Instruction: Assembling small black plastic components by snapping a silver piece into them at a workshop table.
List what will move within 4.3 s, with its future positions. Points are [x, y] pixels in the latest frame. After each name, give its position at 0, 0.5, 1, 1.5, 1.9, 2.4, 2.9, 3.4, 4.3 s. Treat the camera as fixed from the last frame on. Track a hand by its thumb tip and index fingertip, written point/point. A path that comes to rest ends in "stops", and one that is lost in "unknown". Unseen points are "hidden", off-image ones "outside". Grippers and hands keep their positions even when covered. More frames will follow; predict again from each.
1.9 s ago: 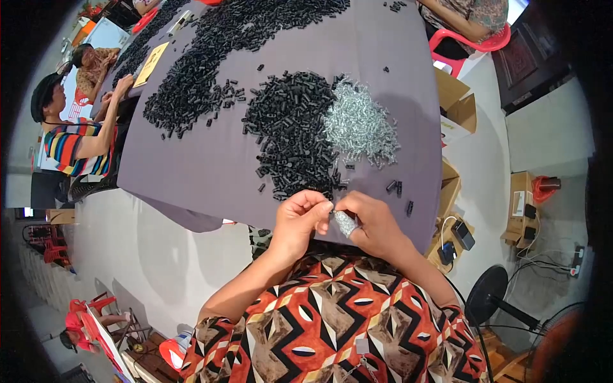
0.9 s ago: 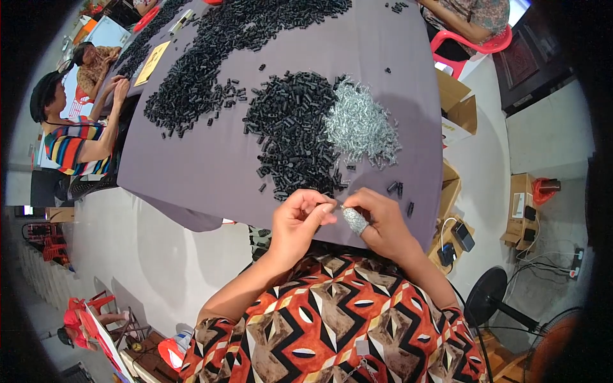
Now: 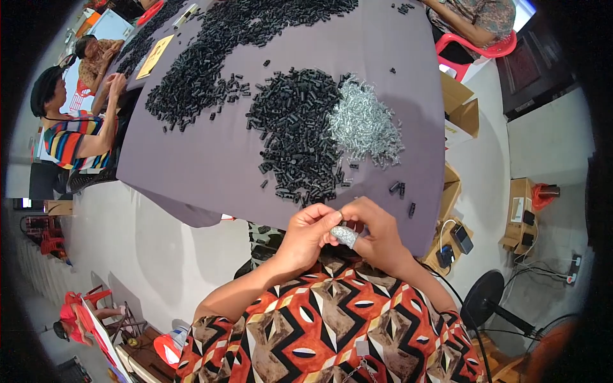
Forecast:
small black plastic component: [331, 209] [328, 207] [325, 204] [329, 205] [338, 209] [340, 213] [340, 223] [349, 211] [346, 211]
left hand: [333, 215]/[337, 217] [335, 232]/[338, 229] [319, 207]/[322, 205] [323, 209]/[327, 207] [333, 212]/[336, 209] [333, 215]/[339, 213] [332, 217]/[338, 222] [340, 215]/[345, 216] [338, 215]/[345, 212]
right hand: [342, 230]/[343, 216] [358, 236]/[340, 224] [360, 199]/[346, 183] [355, 203]/[348, 188] [353, 206]/[350, 198] [349, 216]/[346, 207] [368, 224]/[349, 216] [365, 220]/[349, 204] [357, 219]/[349, 201]

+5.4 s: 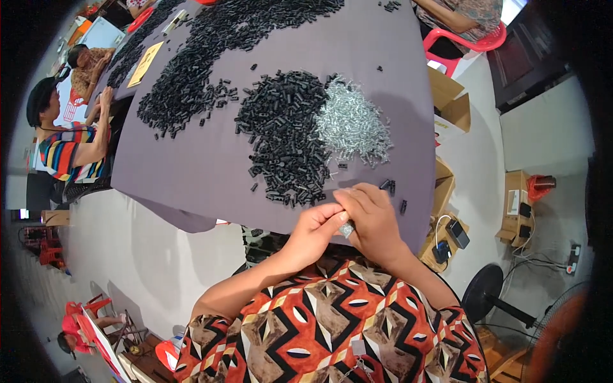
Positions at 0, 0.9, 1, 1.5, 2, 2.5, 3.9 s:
small black plastic component: hidden hidden hidden [275, 195] [273, 194] [273, 191] [330, 209]
left hand: [341, 216]/[351, 217] [273, 202]/[270, 191] [275, 202]/[274, 190] [277, 199]/[275, 188] [277, 200]/[272, 189] [272, 195]/[270, 187] [320, 210]/[324, 203]
right hand: [347, 223]/[340, 198] [367, 185]/[358, 167] [364, 180]/[353, 164] [360, 178]/[347, 165] [346, 177]/[341, 172] [350, 201]/[346, 185] [339, 218]/[339, 209]

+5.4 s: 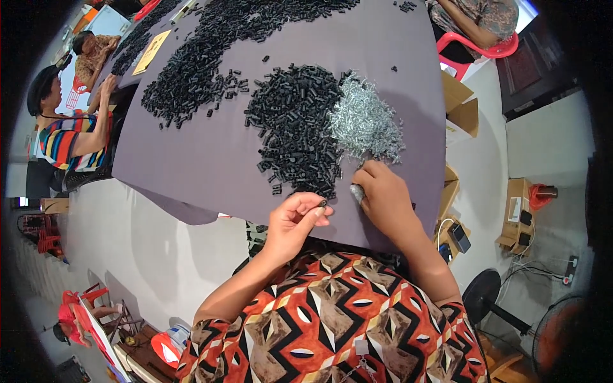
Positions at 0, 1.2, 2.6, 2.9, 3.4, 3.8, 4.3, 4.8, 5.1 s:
small black plastic component: [323, 203] [336, 209] [343, 206] [340, 211] [343, 206] [349, 213] hidden hidden hidden
left hand: [318, 210]/[322, 200] [327, 213]/[332, 207] [336, 212]/[340, 208] [337, 215]/[341, 211] [335, 213]/[341, 209] [341, 214]/[346, 211] [347, 215]/[357, 220] [268, 189]/[265, 181] [276, 194]/[276, 187]
right hand: [365, 191]/[359, 181] [345, 215]/[344, 206] [359, 201]/[352, 186] [351, 214]/[353, 206] [353, 225]/[349, 204] [343, 225]/[348, 205] [346, 232]/[357, 211] [390, 195]/[392, 174] [356, 189]/[346, 175]

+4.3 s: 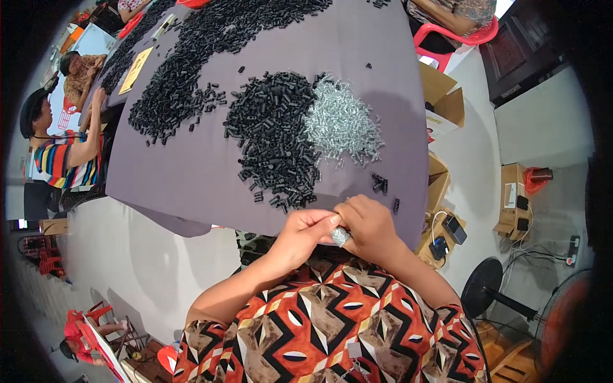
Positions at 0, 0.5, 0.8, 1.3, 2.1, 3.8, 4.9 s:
small black plastic component: hidden hidden hidden [278, 199] [288, 201] [239, 201] [315, 212]
left hand: [330, 216]/[341, 221] [252, 196]/[249, 188] [261, 201]/[260, 193] [274, 205]/[273, 197] [287, 206]/[287, 194] [238, 206]/[240, 200] [309, 217]/[313, 210]
right hand: [331, 233]/[340, 212] [373, 194]/[374, 172] [339, 190]/[327, 177] [337, 187]/[328, 180] [333, 186]/[331, 182] [282, 216]/[273, 209] [345, 219]/[320, 201]

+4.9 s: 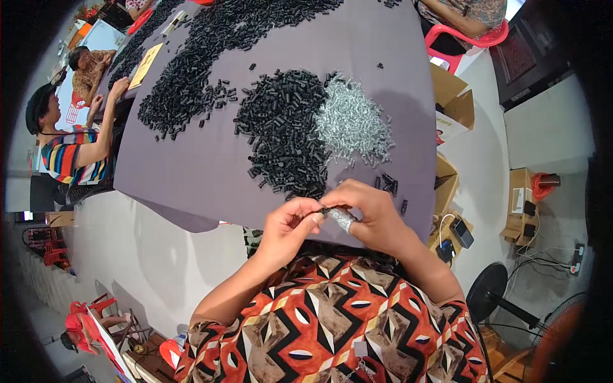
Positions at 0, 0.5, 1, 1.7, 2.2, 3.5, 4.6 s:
small black plastic component: [323, 211] [334, 216] [334, 204] [339, 212] hidden hidden hidden
left hand: [316, 216]/[320, 209] [327, 219]/[330, 212] [329, 211]/[333, 207] [331, 219]/[337, 213] [331, 222]/[337, 218] [287, 197]/[289, 191] [284, 209]/[282, 201]
right hand: [352, 219]/[328, 200] [338, 218]/[336, 199] [350, 225]/[340, 189] [333, 223]/[329, 195] [339, 222]/[347, 214] [371, 202]/[374, 180] [309, 202]/[303, 194]

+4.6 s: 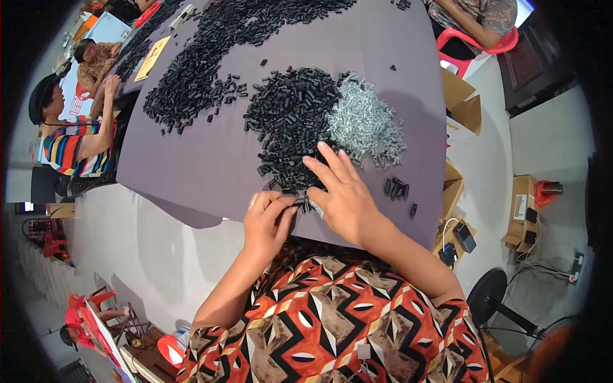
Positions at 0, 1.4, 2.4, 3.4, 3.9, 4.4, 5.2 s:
small black plastic component: [298, 204] [311, 207] [318, 217] [329, 215] [337, 221] [350, 227] [346, 213]
left hand: [292, 209]/[291, 200] [307, 212]/[304, 206] [315, 222]/[316, 219] [325, 222]/[327, 215] [332, 226]/[337, 222] [345, 230]/[344, 228] [337, 215]/[345, 211]
right hand: [319, 203]/[314, 194] [345, 214]/[338, 205] [361, 194]/[356, 178] [351, 215]/[337, 201] [348, 227]/[342, 218] [358, 232]/[354, 224] [343, 228]/[341, 193]

